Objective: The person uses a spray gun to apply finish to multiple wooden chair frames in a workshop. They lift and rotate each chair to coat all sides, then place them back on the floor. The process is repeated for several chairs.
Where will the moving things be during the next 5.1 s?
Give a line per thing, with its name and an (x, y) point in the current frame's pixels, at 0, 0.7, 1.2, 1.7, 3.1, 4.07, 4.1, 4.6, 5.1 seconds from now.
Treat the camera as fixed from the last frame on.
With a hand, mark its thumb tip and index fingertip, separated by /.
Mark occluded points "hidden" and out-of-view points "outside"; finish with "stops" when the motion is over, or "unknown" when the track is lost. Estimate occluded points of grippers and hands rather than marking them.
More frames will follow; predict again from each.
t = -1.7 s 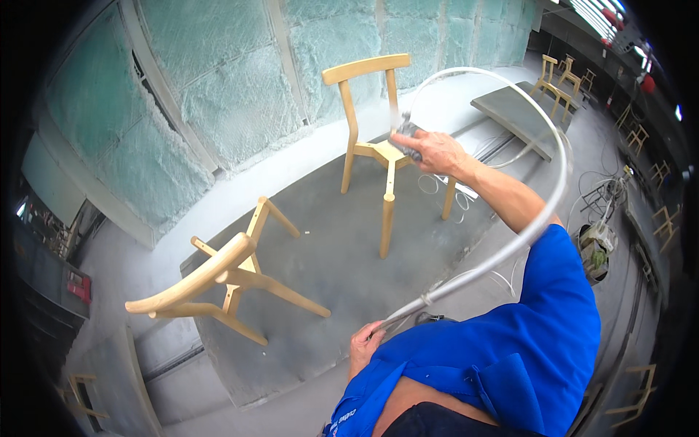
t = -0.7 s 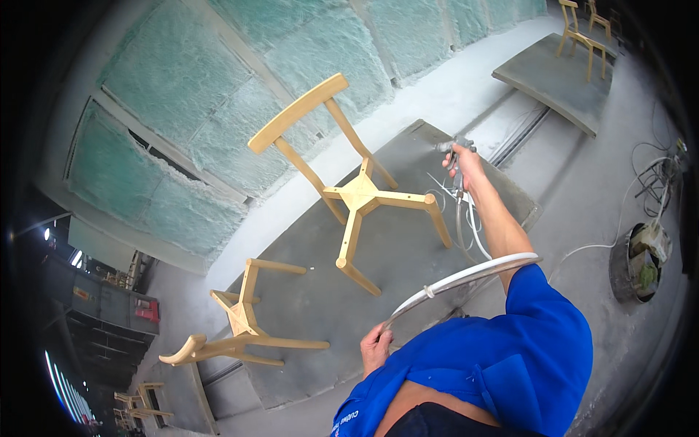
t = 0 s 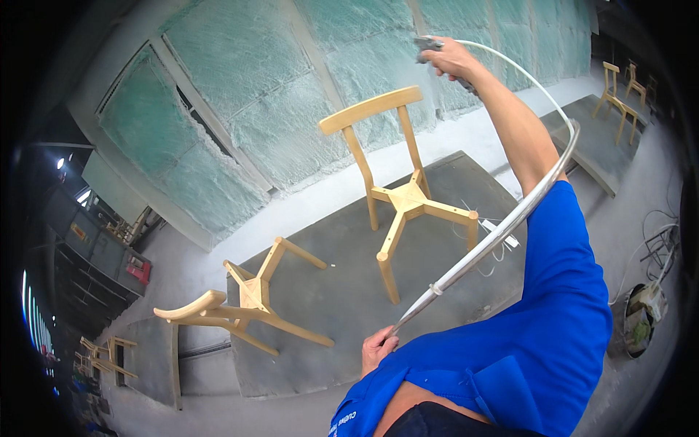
metal spray gun: (437, 51) (416, 77) (491, 249) (464, 274) (472, 319) (317, 390) (313, 391) (291, 341) (291, 283)
wooden chair frame: (252, 295) (252, 295) (252, 295) (252, 295) (252, 295) (252, 295) (252, 295) (244, 254) (237, 238)
white spray hose: (519, 213) (518, 257) (490, 376) (432, 364) (423, 423) outside outside (321, 414) (317, 360)
left hand: (395, 337)/(396, 327) (368, 354)/(374, 346) (390, 368)/(389, 367) (360, 392)/(353, 392) (348, 402)/(353, 398) (266, 345)/(266, 341) (266, 343)/(267, 340) (245, 299)/(242, 298) (235, 284)/(232, 282)
right hand: (424, 57)/(423, 51) (398, 77)/(402, 77) (484, 247)/(483, 246) (467, 275)/(458, 274) (468, 320)/(476, 312) (313, 394)/(321, 378) (309, 393)/(316, 377) (285, 345)/(292, 333) (286, 283)/(295, 274)

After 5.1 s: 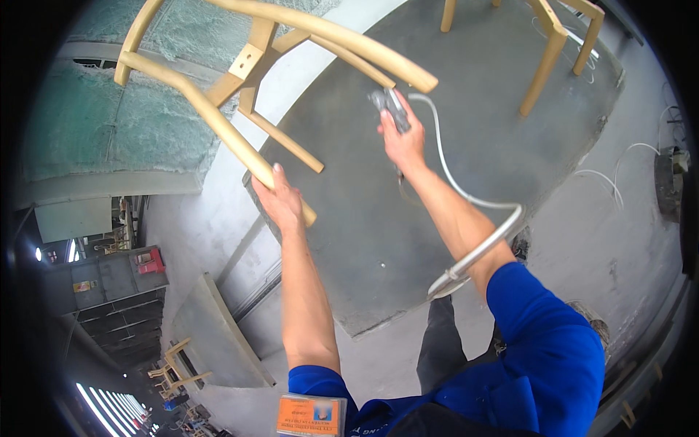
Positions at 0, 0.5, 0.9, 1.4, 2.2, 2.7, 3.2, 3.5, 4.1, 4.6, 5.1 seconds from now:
metal spray gun: (392, 109) (332, 153) (315, 113) (318, 163) (398, 86) (356, 127) (483, 152) outside outside (153, 82) (231, 116)
wooden chair frame: (253, 61) (252, 60) (254, 58) (255, 54) (264, 46) (267, 40) (265, 34) (263, 26) (252, 33) (249, 46) (269, 34)
white spray hose: (502, 229) (503, 230) (486, 209) (482, 214) (458, 233) (445, 239) (525, 301) (614, 113) (559, 52) (466, 90) (529, 415)
left hand: (277, 166)/(267, 171) (231, 145)/(247, 147) (230, 145)/(247, 147) (229, 140)/(245, 143) (235, 137)/(248, 141) (246, 140)/(255, 143) (252, 134)/(257, 136) (272, 144)/(269, 144) (283, 129)/(271, 132) (331, 116)/(302, 120) (355, 123)/(331, 123)
right hand: (383, 112)/(391, 92) (336, 162)/(329, 130) (318, 133)/(305, 102) (323, 171)/(306, 149) (390, 81)/(397, 79) (352, 124)/(351, 125) (473, 147)/(480, 138) outside outside (160, 93)/(130, 79) (237, 150)/(210, 83)

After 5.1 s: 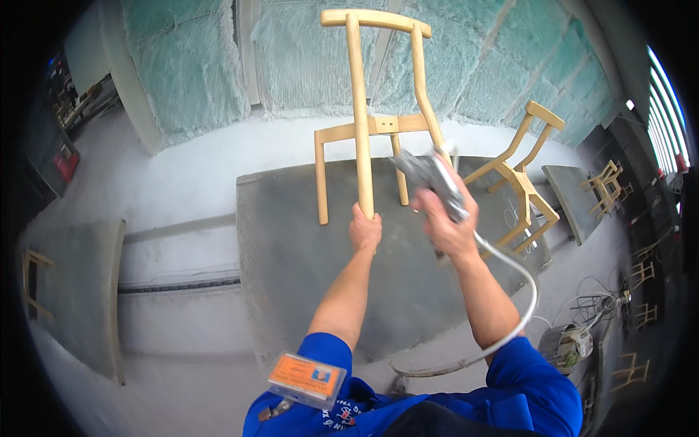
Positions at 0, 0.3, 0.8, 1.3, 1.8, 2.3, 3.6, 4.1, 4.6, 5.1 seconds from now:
metal spray gun: (435, 181) (551, 286) (557, 309) (533, 255) (477, 205) (487, 203) (508, 171) (496, 216) (532, 287) (480, 329)
wooden chair frame: (382, 123) (391, 146) (373, 189) (379, 194) stops
white spray hose: (519, 326) (573, 386) (587, 384) (537, 353) (495, 280) (513, 296) (518, 288) (523, 303) (509, 379) (469, 423)
left hand: (376, 215)/(358, 204) (361, 244)/(345, 236) (334, 293)/(320, 292) (439, 323)/(432, 313) (458, 358)/(449, 366) (486, 364)/(479, 377) (499, 362)/(490, 373) (487, 367)/(472, 379) (427, 419)/(416, 423) outside
right hand: (423, 194)/(435, 159) (547, 290)/(546, 276) (575, 302)/(554, 303) (546, 249)/(530, 246) (480, 196)/(471, 200) (489, 195)/(481, 198) (510, 161)/(501, 168) (493, 210)/(490, 218) (542, 286)/(534, 273) (488, 328)/(476, 325)

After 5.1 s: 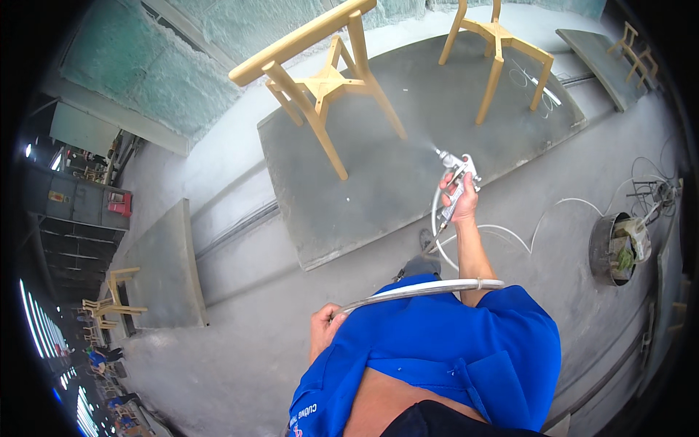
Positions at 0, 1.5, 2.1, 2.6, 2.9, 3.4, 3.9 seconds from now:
metal spray gun: (459, 173) (345, 161) (313, 213) (257, 200) (222, 193) (226, 177) (249, 161)
white spray hose: (459, 284) (415, 342) (357, 309) (264, 337) (234, 329) (245, 289) (267, 257)
left hand: (343, 311)/(341, 319) (280, 287)/(285, 290) (251, 284)/(258, 287) (221, 257)/(229, 262) (212, 250)/(223, 256) (212, 254)/(219, 259) (210, 273)/(215, 279)
right hand: (466, 169)/(454, 169) (360, 183)/(322, 152) (317, 231)/(306, 206) (259, 210)/(252, 187) (227, 201)/(217, 177) (228, 184)/(223, 162) (249, 170)/(247, 154)

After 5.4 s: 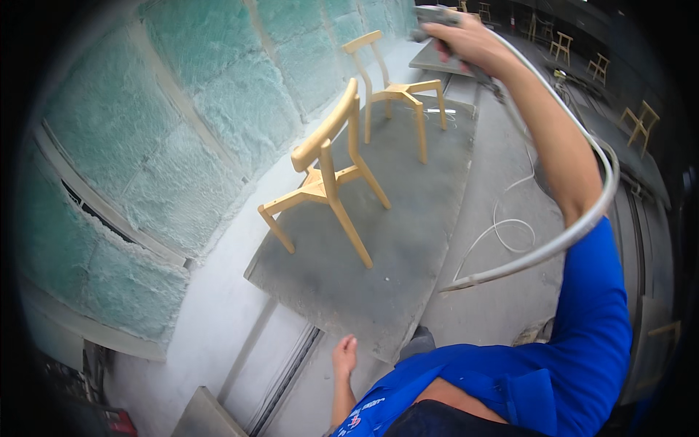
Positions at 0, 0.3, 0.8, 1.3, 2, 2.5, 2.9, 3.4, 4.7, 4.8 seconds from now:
metal spray gun: (446, 26) (498, 86) (508, 159) (461, 126) (436, 110) (410, 147) (411, 102) (392, 109) (345, 249) (345, 251)
wooden chair frame: (322, 184) (322, 184) (318, 197) (305, 249) (347, 179) (341, 189) (346, 183) (348, 178) stops
white spray hose: (568, 238) (513, 246) (575, 224) (520, 137) (514, 142) (463, 191) (506, 103) (517, 63) (441, 169) (440, 171)
left hand: (355, 339)/(351, 334) (286, 235)/(280, 230) (262, 227)/(261, 226) (307, 330)/(303, 334) (384, 214)/(371, 213) (369, 257)/(356, 257) (379, 248)/(367, 247) (389, 235)/(377, 235) (398, 218)/(380, 217) (396, 218)/(378, 216)
right hand: (426, 29)/(432, 37) (497, 88)/(498, 91) (503, 157)/(508, 151) (456, 123)/(451, 120) (436, 109)/(426, 111) (404, 143)/(401, 143) (413, 113)/(399, 92) (415, 119)/(382, 110) (357, 250)/(334, 252) (356, 254)/(334, 255)

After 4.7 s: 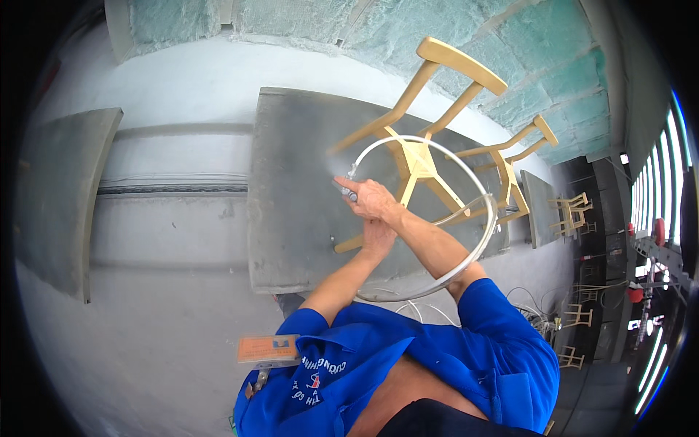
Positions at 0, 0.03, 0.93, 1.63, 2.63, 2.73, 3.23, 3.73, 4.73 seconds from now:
metal spray gun: (348, 188) (345, 188) (584, 116) (527, 236) (440, 178) (435, 187) (424, 194) (403, 194) (477, 260)
wooden chair frame: (416, 160) (416, 161) (417, 155) (416, 156) (399, 98) (402, 98) (401, 91) (404, 92) (418, 109)
white spray hose: (472, 257) (469, 255) (550, 293) (520, 332) (401, 267) (395, 269) (396, 282) (380, 277) (459, 342)
left hand: (398, 224)/(393, 206) (398, 222)/(392, 204) (394, 225)/(387, 216) (376, 218)/(373, 207) (386, 95)/(373, 88) (387, 92)/(374, 85) (387, 79)/(373, 73) (390, 83)/(377, 79) (397, 109)/(383, 101)
right hand: (354, 201)/(340, 177) (348, 201)/(335, 178) (578, 108)/(577, 105) (531, 240)/(528, 221) (446, 176)/(440, 172) (440, 182)/(435, 179) (427, 190)/(427, 188) (408, 189)/(400, 186) (478, 259)/(479, 253)

